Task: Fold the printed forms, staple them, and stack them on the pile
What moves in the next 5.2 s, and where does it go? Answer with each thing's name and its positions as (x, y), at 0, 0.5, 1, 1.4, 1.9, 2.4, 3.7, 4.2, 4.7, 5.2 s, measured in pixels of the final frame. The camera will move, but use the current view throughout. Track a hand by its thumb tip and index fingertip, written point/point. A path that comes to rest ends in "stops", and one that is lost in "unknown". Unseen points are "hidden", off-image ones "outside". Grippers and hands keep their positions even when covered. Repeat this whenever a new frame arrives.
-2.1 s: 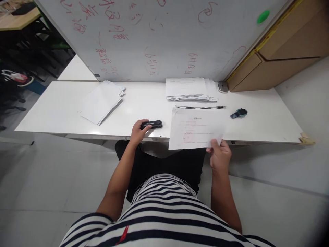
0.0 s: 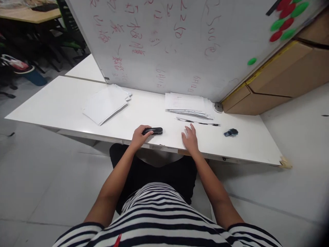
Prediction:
printed form with photo: (105, 104) (107, 101) (107, 104) (108, 106) (99, 80) (100, 24) (177, 142) (182, 145) (180, 140) (181, 148)
left hand: (153, 132)/(153, 128) (119, 112)/(112, 105) (111, 115)/(111, 115) (113, 114)/(111, 117) (85, 86)/(88, 84) (47, 24)/(72, 21) (171, 135)/(176, 130) (177, 147)/(176, 147) (170, 137)/(170, 141) (170, 151)/(170, 149)
right hand: (183, 133)/(185, 126) (183, 134)/(183, 129) (183, 134)/(182, 130) (183, 134)/(182, 129) (183, 134)/(182, 129) (190, 133)/(190, 121) (176, 154)/(172, 157) (185, 156)/(183, 162) (189, 156)/(182, 162) (191, 157)/(188, 152)

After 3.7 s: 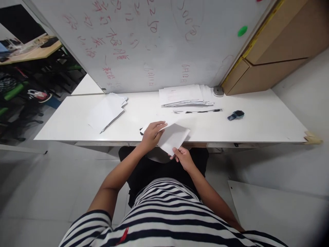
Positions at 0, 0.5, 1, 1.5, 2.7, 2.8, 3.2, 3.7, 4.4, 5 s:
black stapler: (143, 130) (143, 130) (143, 130) (143, 130) (143, 130) (143, 130) (152, 131) stops
printed form with photo: (173, 136) (180, 137) (177, 133) (180, 141) (183, 135) (184, 135) (180, 135) (177, 136) (172, 135) (173, 135)
left hand: (163, 130)/(167, 125) (173, 140)/(173, 141) (162, 132)/(164, 136) (167, 145)/(168, 144) (162, 137)/(162, 130) (158, 133)/(157, 126) (155, 133)/(152, 128) (155, 133)/(152, 129) (156, 118)/(156, 114) (166, 121)/(163, 114)
right hand: (173, 147)/(171, 151) (183, 148)/(183, 155) (188, 148)/(183, 155) (190, 148)/(189, 144) (188, 146)/(188, 146) (191, 146)/(191, 146) (188, 144)/(189, 146) (186, 145)/(187, 147) (181, 143)/(183, 145) (185, 141)/(185, 141)

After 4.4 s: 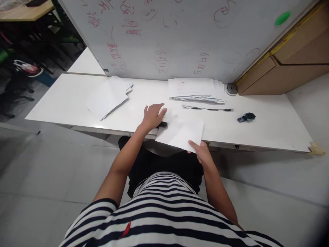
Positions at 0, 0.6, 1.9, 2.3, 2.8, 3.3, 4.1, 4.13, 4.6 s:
black stapler: (159, 125) (156, 124) (157, 121) (157, 121) (155, 115) stops
printed form with photo: (180, 131) (181, 131) (195, 130) (194, 129) (194, 87) (191, 88) stops
left hand: (165, 110)/(165, 106) (174, 115)/(172, 106) (157, 124)/(155, 117) (156, 124)/(155, 117) (155, 117)/(156, 111) (155, 117)/(155, 110) (115, 106)/(114, 102) (115, 105)/(114, 102) (118, 105)/(120, 103)
right hand: (189, 140)/(189, 142) (192, 138)/(191, 138) (209, 139)/(207, 138) (208, 138)/(206, 136) (205, 91)/(208, 92) (197, 103)/(203, 95) (190, 121)/(189, 116) stops

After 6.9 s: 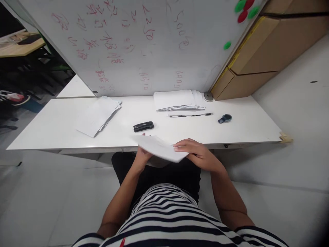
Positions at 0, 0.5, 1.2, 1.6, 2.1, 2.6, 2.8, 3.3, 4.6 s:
black stapler: (143, 126) (143, 126) (143, 126) (143, 126) (146, 126) (148, 130) (148, 130) (151, 131) (140, 124)
white paper form: (160, 148) (163, 137) (167, 134) (169, 135) (181, 139) (172, 138) (169, 138) (166, 136) (182, 132)
left hand: (152, 147)/(145, 134) (149, 140)/(150, 137) (153, 140)/(155, 140) (155, 141)/(156, 138) (148, 128)/(144, 123) (150, 132)/(149, 128) (151, 133)/(149, 128) (151, 118)/(149, 115) (143, 126)/(138, 126)
right hand: (185, 152)/(175, 151) (177, 140)/(174, 138) (176, 138)/(174, 138) (179, 143)/(178, 143) (192, 148)/(191, 148) (186, 145)/(185, 145) (182, 145)/(180, 145) (181, 144)/(180, 144) (198, 142)/(196, 140)

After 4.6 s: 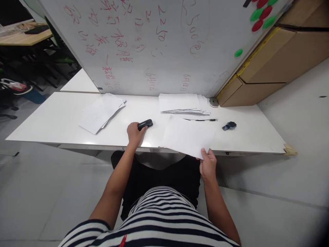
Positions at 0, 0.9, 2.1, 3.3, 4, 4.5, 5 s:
white paper form: (188, 137) (180, 107) (179, 102) stops
printed form with text lines: (101, 114) (101, 114) (101, 113) (82, 54) (156, 130) (174, 149) (167, 141)
left hand: (146, 127)/(141, 126) (148, 128)/(143, 126) (108, 122)/(102, 119) (83, 103)/(87, 100) (124, 113)/(124, 112) (177, 167)/(177, 146) (156, 136)/(154, 133)
right hand: (202, 148)/(200, 145) (195, 111)/(194, 112) (184, 135)/(186, 129) (183, 136)/(184, 130) (187, 160)/(182, 157) (183, 149)/(182, 152) (188, 148)/(184, 148)

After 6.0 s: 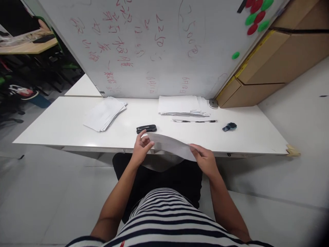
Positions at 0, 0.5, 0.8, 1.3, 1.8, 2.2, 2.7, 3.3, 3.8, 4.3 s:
black stapler: (147, 128) (147, 128) (147, 128) (148, 130) (150, 134) stops
printed form with text lines: (170, 146) (172, 136) (172, 140) (182, 145) (175, 145) stops
left hand: (154, 143)/(147, 130) (157, 142)/(158, 139) (157, 144)/(157, 139) (153, 132)/(150, 127) (155, 137)/(153, 133) (157, 140)/(156, 134) (163, 127)/(159, 122) stops
right hand: (191, 150)/(187, 146) (177, 142)/(175, 142) (180, 149)/(179, 148) (190, 153)/(190, 154) (184, 153)/(183, 152) stops

